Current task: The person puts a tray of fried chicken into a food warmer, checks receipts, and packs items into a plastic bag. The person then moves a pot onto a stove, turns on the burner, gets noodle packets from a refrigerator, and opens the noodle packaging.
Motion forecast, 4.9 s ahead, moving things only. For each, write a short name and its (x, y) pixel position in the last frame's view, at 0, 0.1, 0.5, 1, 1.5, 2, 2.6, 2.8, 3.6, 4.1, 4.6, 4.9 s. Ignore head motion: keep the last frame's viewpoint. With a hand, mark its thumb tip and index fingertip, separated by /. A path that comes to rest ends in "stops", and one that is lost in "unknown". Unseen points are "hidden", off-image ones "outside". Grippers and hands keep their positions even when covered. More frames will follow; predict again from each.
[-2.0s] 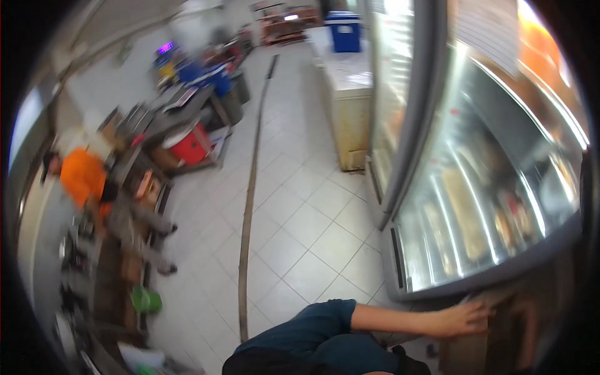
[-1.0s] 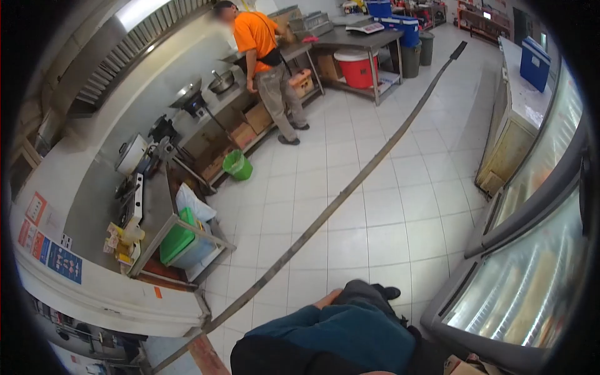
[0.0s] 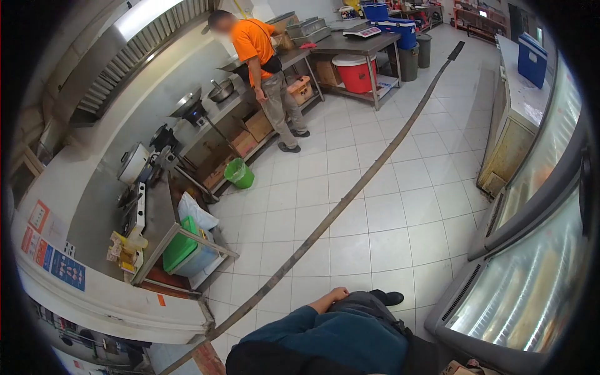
red and white instant noodle packet: hidden hidden hidden hidden hidden (340, 218) (217, 208) (221, 197) (178, 206) (160, 222) stops
red and white instant noodle packet: hidden hidden hidden hidden hidden (338, 183) (216, 190) (223, 186) (189, 176) (176, 177) (163, 194) (152, 211)
left hand: (349, 296)/(348, 295) (349, 296)/(348, 294) (349, 295)/(348, 294) (349, 292)/(348, 291) (366, 278)/(367, 277) (314, 222)/(359, 216) (213, 201)/(221, 191) (217, 193)/(215, 186) (173, 201)/(176, 202) (165, 204)/(157, 201) (161, 197)/(161, 196) (151, 212)/(152, 210)

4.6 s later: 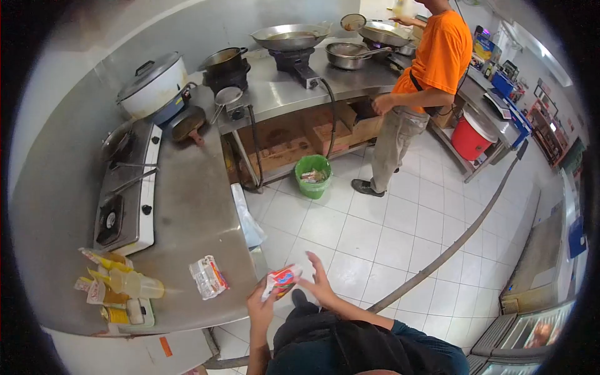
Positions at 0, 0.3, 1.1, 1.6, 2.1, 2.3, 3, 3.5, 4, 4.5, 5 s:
red and white instant noodle packet: (282, 281) (239, 311) (196, 313) (190, 309) (190, 304) (191, 303) (188, 308) (183, 300) (182, 299) (172, 295) (177, 297)
left hand: (278, 290)/(271, 278) (231, 311)/(228, 302) (184, 311)/(184, 307) (179, 306)/(179, 303) (183, 306)/(183, 303) (181, 302)/(183, 301) (169, 301)/(177, 308) (177, 303)/(174, 303) (167, 295)/(163, 283) (165, 298)/(154, 287) (162, 291)/(162, 284)
right hand: (297, 277)/(307, 258) (234, 308)/(232, 301) (191, 298)/(192, 301) (181, 314)/(182, 306) (187, 308)/(185, 304) (189, 307)/(186, 302) (193, 310)/(186, 308) (179, 303)/(180, 297) (186, 291)/(182, 283) (176, 307)/(171, 285) (185, 313)/(174, 297)

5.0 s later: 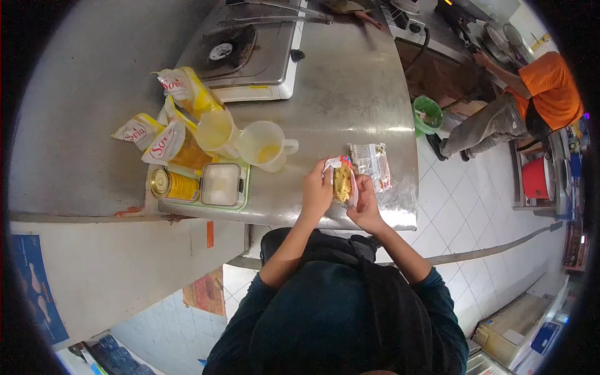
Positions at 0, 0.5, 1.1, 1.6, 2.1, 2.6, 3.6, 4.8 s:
red and white instant noodle packet: (371, 166) (371, 166) (372, 170) (383, 187) (361, 181) (367, 197) (361, 205) (359, 191)
red and white instant noodle packet: (342, 182) (337, 168) (327, 137) (335, 137) stops
left hand: (328, 168)/(330, 158) (323, 158)/(323, 146) (348, 127)/(347, 112) (380, 173)/(375, 153) (337, 175)/(339, 174) (372, 196)/(372, 190) (363, 200)/(369, 191) (361, 177)/(362, 177)
right hand: (350, 208)/(354, 182) (344, 190)/(354, 164) (368, 190)/(390, 167) (413, 191)/(385, 181) (393, 183)/(381, 177) (381, 185)/(384, 176) (370, 173)/(371, 172) (366, 184)/(368, 176)

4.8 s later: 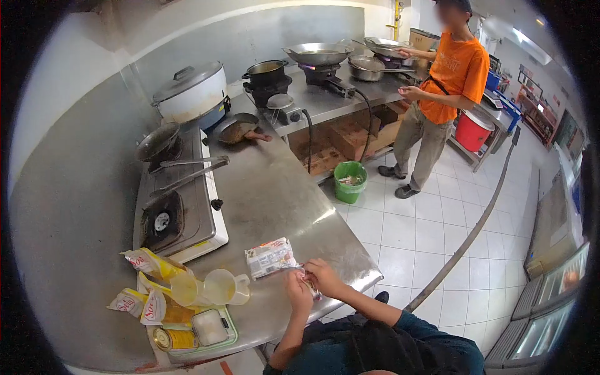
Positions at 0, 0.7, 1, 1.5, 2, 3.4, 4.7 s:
red and white instant noodle packet: (309, 283) (305, 279) (305, 279) (299, 279) (290, 273) (300, 274) (300, 273)
left hand: (299, 274)/(301, 274) (285, 271)/(292, 270) (298, 271)/(291, 269) (283, 270)/(281, 264) (302, 281)/(284, 269) (305, 289)/(303, 282) (302, 291)/(295, 269)
right hand: (307, 277)/(305, 271) (311, 271)/(311, 267) (304, 270)/(305, 260) (307, 263)/(299, 256) (303, 284)/(299, 263) (318, 285)/(302, 265) (322, 283)/(305, 273)

